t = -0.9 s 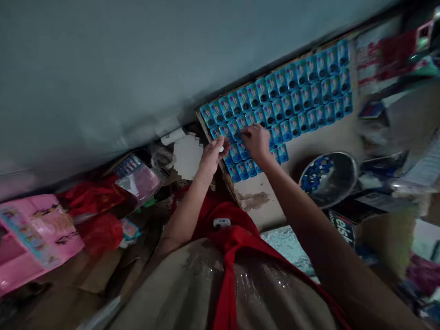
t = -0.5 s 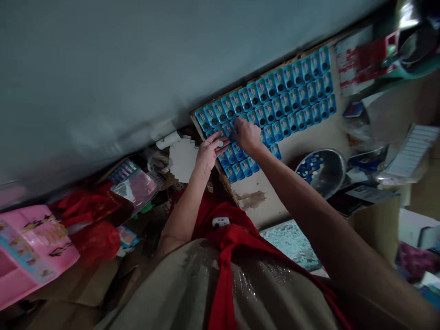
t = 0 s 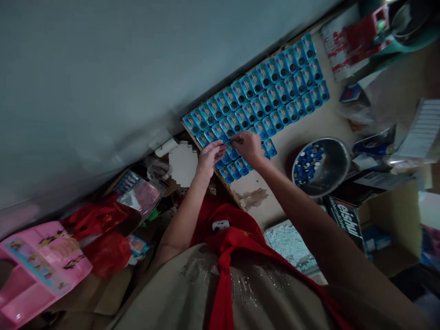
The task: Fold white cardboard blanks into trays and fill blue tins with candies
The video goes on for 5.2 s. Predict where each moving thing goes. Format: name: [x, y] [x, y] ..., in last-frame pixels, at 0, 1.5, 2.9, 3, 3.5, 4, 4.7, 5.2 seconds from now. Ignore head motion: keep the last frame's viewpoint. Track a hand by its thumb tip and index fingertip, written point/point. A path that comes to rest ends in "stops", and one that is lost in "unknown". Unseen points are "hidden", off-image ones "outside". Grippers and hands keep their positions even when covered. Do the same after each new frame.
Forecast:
handful of small blue tins: hidden [314, 160] [267, 162] [246, 161] [223, 154] [232, 157] [239, 138] [223, 123]
right hand: [234, 142]/[228, 141] [320, 163]/[319, 157] [286, 147]/[284, 143] [261, 137]/[260, 135] [239, 126]/[240, 121] [236, 146]/[227, 146] [257, 120]/[253, 119] [246, 117]/[249, 116]

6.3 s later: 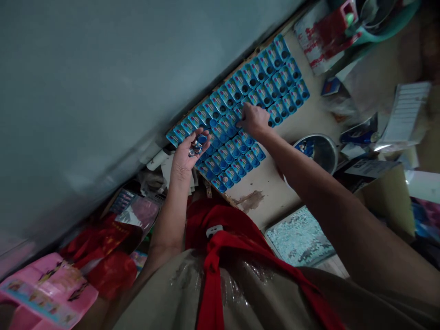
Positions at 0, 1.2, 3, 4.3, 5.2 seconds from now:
handful of small blue tins: [197, 146] [199, 148] [218, 127] [210, 123] [210, 127]
left hand: [197, 133]/[201, 131] [198, 137]/[203, 134] [219, 116]/[223, 116] [211, 113]/[214, 110] [207, 115]/[212, 113]
right hand: [240, 125]/[241, 118] [228, 167]/[229, 163] unknown

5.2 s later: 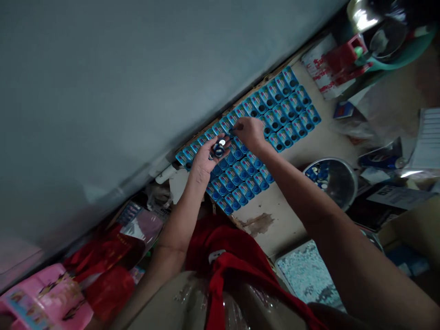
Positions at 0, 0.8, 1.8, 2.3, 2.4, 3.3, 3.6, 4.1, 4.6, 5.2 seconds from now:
handful of small blue tins: [219, 148] [217, 155] [216, 163] [216, 164] [212, 161] [208, 174] [201, 177] [199, 178] [203, 182] [190, 176]
left hand: [217, 137]/[222, 136] [206, 140]/[220, 143] [204, 150]/[219, 148] [207, 149]/[220, 149] [202, 148]/[214, 147] [202, 158]/[212, 158] [195, 162]/[207, 160] [187, 160]/[198, 156] [196, 169]/[205, 167] [181, 167]/[191, 161]
right hand: [235, 131]/[233, 129] [223, 141]/[220, 139] [224, 143]/[222, 142] [225, 155]/[219, 155] [225, 146]/[219, 145] [216, 169]/[209, 170] [217, 150]/[213, 149] [212, 150]/[210, 146] unknown

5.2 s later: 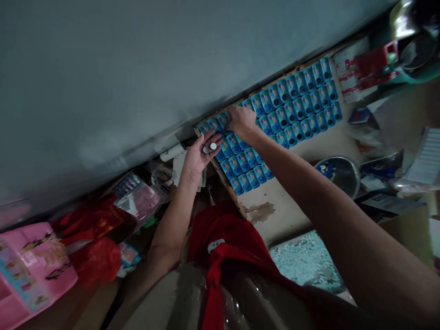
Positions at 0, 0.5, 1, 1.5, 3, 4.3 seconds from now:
handful of small blue tins: [210, 148] [213, 159] [196, 152] hidden hidden hidden
left hand: [204, 135]/[214, 132] [211, 145]/[221, 144] [187, 135]/[200, 131] [182, 143]/[203, 139] [334, 173]/[332, 168] [343, 167]/[338, 169]
right hand: [229, 129]/[230, 122] [222, 156]/[216, 156] [221, 133]/[220, 129] [197, 164]/[195, 161] unknown

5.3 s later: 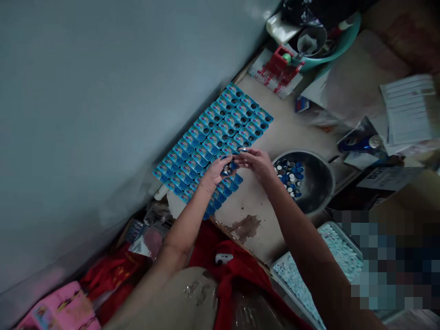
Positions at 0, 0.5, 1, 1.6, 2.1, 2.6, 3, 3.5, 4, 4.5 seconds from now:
handful of small blue tins: [229, 169] [217, 162] [223, 159] [234, 159] [225, 153] [225, 153] [227, 164] [217, 156] [217, 164] [212, 162]
left hand: [234, 155]/[235, 158] [219, 149]/[223, 152] [229, 146]/[231, 149] [246, 152]/[245, 153] [228, 143]/[231, 145] [227, 145]/[229, 144] [229, 156]/[231, 155] [217, 147]/[222, 145] [219, 154]/[224, 152] [212, 154]/[219, 151]
right hand: [239, 154]/[240, 153] [263, 148]/[264, 149] [254, 137]/[254, 135] [236, 146]/[232, 147] [248, 144]/[246, 142] unknown

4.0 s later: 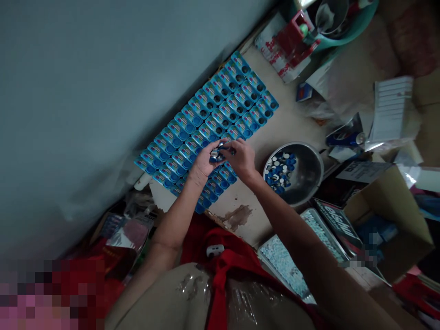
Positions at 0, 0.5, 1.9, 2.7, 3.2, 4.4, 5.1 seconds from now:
handful of small blue tins: [217, 154] [212, 151] [226, 134] [220, 135] [221, 140] [220, 146] [202, 136]
left hand: [219, 142]/[226, 140] [212, 142]/[220, 138] [234, 117]/[232, 121] [212, 111]/[229, 117] [217, 116]/[231, 125] [221, 132]/[226, 130] [197, 118]/[208, 119]
right hand: [224, 149]/[224, 149] [237, 146]/[237, 145] [240, 122]/[239, 120] [230, 125]/[222, 123] [239, 117]/[236, 115] [227, 139]/[222, 137] [226, 120]/[229, 116]

